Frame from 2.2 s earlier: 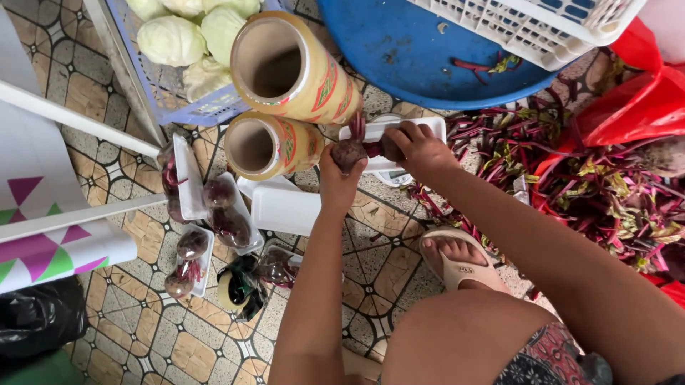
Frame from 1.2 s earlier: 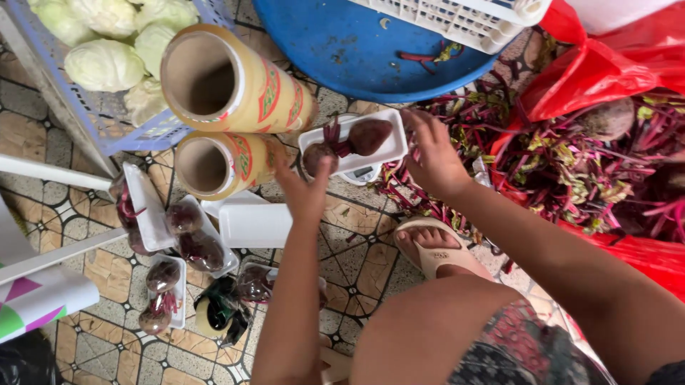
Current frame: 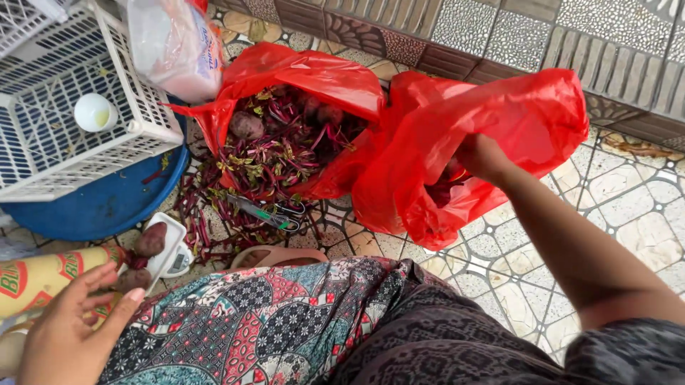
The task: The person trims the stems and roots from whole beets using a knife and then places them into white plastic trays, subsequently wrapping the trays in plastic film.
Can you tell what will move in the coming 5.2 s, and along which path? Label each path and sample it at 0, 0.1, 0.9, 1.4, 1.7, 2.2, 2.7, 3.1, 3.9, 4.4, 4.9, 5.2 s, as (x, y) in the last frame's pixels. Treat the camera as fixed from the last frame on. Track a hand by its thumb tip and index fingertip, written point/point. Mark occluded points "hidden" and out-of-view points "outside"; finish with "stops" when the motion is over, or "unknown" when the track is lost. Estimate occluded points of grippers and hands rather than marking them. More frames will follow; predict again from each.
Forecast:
round dark beet: hidden hidden (492, 198) (593, 180) (3, 314) (98, 346) (208, 242) (217, 240) (215, 238) (216, 240) (210, 247) (215, 246)
green-handled utility knife: (263, 214) (263, 214) (263, 214) (263, 214) (256, 213) (245, 212) (247, 194) (247, 220) (233, 226) (240, 206) (228, 220) (231, 220)
red plastic bag: (471, 150) (468, 156) (309, 188) stops
left hand: (138, 294)/(115, 266) (131, 300)/(111, 270) (408, 260)/(404, 229) (264, 213)/(258, 194) outside/(27, 244) (51, 337)/(99, 336) (216, 235)/(201, 240) (224, 235)/(211, 237) (221, 232)/(213, 237) (215, 231)/(219, 240) (226, 244)/(199, 249) (232, 242)/(206, 239)
right hand: (455, 152)/(455, 148) (464, 147)/(464, 145) (495, 179)/(508, 207) (667, 182)/(578, 140) (15, 273)/(5, 235) (263, 231)/(264, 214) (261, 206)/(254, 195) (258, 231)/(253, 216) (245, 231)/(236, 221) (251, 214)/(247, 202) (242, 224)/(235, 215) (243, 223)/(236, 214)

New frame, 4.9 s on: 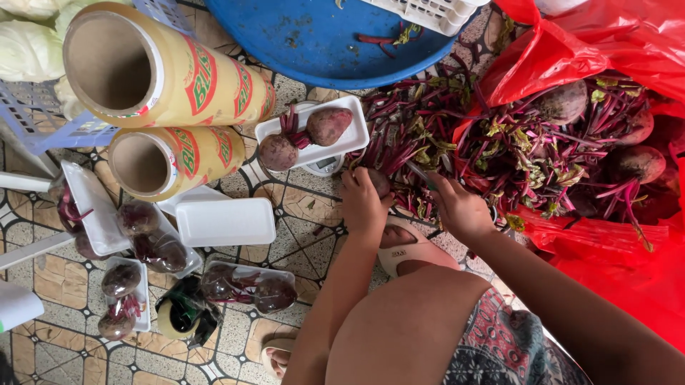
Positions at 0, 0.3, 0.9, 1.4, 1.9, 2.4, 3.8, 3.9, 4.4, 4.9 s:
round beet with short stems: (277, 152) (277, 152) (277, 152) (277, 152) (277, 152) (277, 152) (277, 152) (277, 152) (277, 152) (257, 165)
round dark beet: (375, 183) (376, 183) (380, 178) (380, 176) (375, 181) (379, 203) (351, 158) (354, 157) (344, 142) (345, 135)
green-handled utility knife: (425, 178) (423, 177) hidden hidden (436, 198) (412, 182) (287, 249) stops
left hand: (392, 194)/(363, 175) (397, 195)/(373, 168) (398, 187)/(381, 165) (394, 188)/(382, 165) (395, 185)/(373, 165) (402, 202)/(364, 176) (330, 142)/(320, 117) (336, 144)/(320, 116) (325, 133)/(304, 108) (263, 160)/(258, 141)
right hand: (432, 194)/(429, 174) (430, 189)/(427, 171) (423, 191)/(408, 170) (427, 192)/(411, 171) (454, 220)/(439, 200) (406, 213)/(413, 174) (362, 175)/(348, 143) (364, 174)/(349, 142) (362, 149)/(333, 128) (373, 155)/(341, 108)

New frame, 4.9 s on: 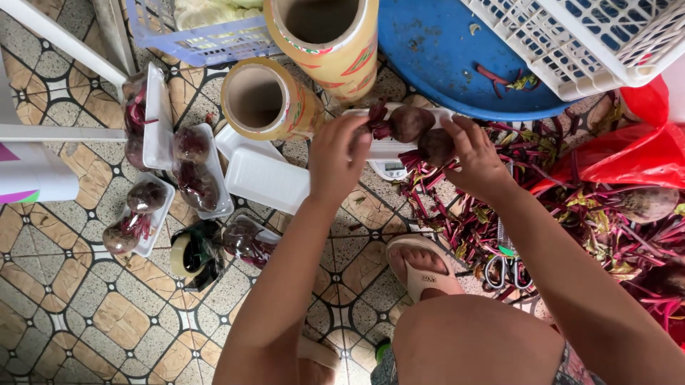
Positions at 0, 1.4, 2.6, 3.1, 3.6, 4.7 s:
red plastic bag of beets and trimmings: (629, 209) (629, 209) (629, 209) (654, 245) hidden (639, 228)
left hand: (367, 136)/(368, 116) (341, 180)/(335, 165) (264, 240)/(268, 230) (254, 249)/(258, 238) (254, 243)/(259, 234) (254, 304)/(245, 287)
right hand: (449, 174)/(443, 119) (436, 167)/(444, 139) (667, 255)/outside outside unknown

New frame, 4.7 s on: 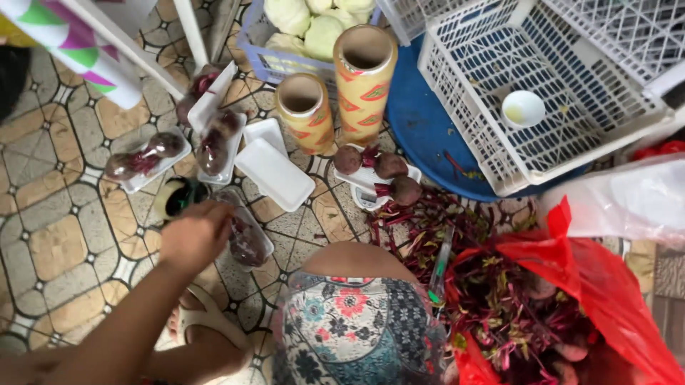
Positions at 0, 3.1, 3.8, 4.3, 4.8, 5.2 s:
earthy brown beet: hidden hidden hidden hidden (352, 252) (357, 270)
left hand: (231, 229)/(230, 214) (369, 204)/(358, 225) (340, 271)/(344, 275) (337, 270)/(322, 275) (339, 259)/(330, 272) (343, 281)/(343, 288)
right hand: (612, 319)/(618, 304) outside outside outside outside outside

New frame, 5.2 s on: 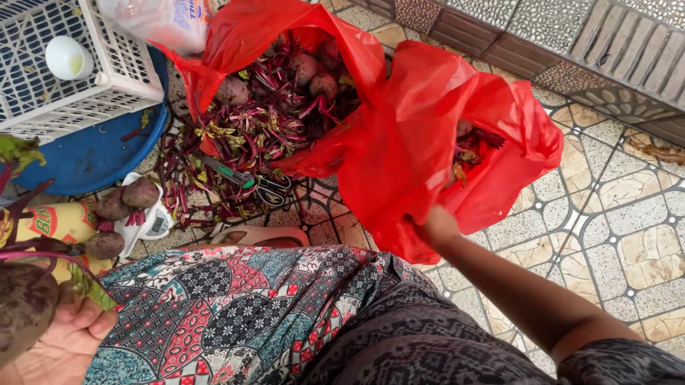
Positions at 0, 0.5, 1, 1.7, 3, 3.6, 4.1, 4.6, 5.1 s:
earthy brown beet: (19, 308) (61, 258) (226, 177) outside (187, 217) (183, 222) (192, 215) (191, 211) (197, 211)
large dark beet: hidden (444, 199) (573, 223) hidden hidden hidden hidden hidden hidden
green-handled utility knife: (227, 171) (227, 171) (227, 171) (227, 171) (202, 203) (196, 189) (178, 200) (183, 166) (164, 188)
left hand: (34, 319)/(47, 317) outside/(102, 245) (199, 186)/(218, 175) outside (192, 218)/(169, 211) (179, 219)/(171, 216) (199, 216)/(173, 207) (199, 213)/(170, 208) (206, 216)/(178, 209)
right hand: (414, 230)/(425, 208) (453, 193)/(445, 201) (603, 229)/(557, 192) (431, 213)/(439, 212) (224, 209)/(225, 198) (224, 198)/(227, 186) (217, 207)/(215, 195) (226, 175)/(225, 161) (218, 188)/(219, 176)

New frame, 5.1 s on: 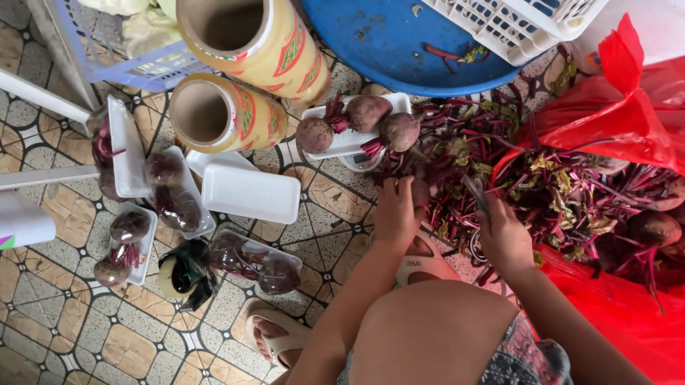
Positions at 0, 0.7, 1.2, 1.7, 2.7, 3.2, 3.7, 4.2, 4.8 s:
oval reddish beet: (367, 112) (367, 112) (367, 112) (370, 107) (486, 140) stops
earthy brown beet: (415, 192) (404, 192) (393, 191) stops
round greyish beet: hidden hidden hidden hidden hidden (679, 231) (585, 209) (410, 201) (446, 213)
green-handled utility knife: (476, 195) (474, 187) (533, 200) (533, 200) (533, 200) (533, 200) (533, 200) (469, 197) (523, 243)
left hand: (424, 212)/(410, 181) (416, 205)/(393, 175) (370, 198)/(349, 179) (309, 163)/(281, 159) (310, 135)/(294, 139) (311, 143)/(289, 137) (362, 168)/(358, 151) (432, 221)/(399, 189) (459, 240)/(441, 196)
right hand: (477, 213)/(483, 198) (461, 228)/(473, 194) (538, 238)/(545, 221) (363, 144)/(354, 105) (663, 210)/outside (661, 229)/(678, 221) (582, 244)/(603, 191) (466, 221)/(483, 195) (537, 281)/(527, 262)

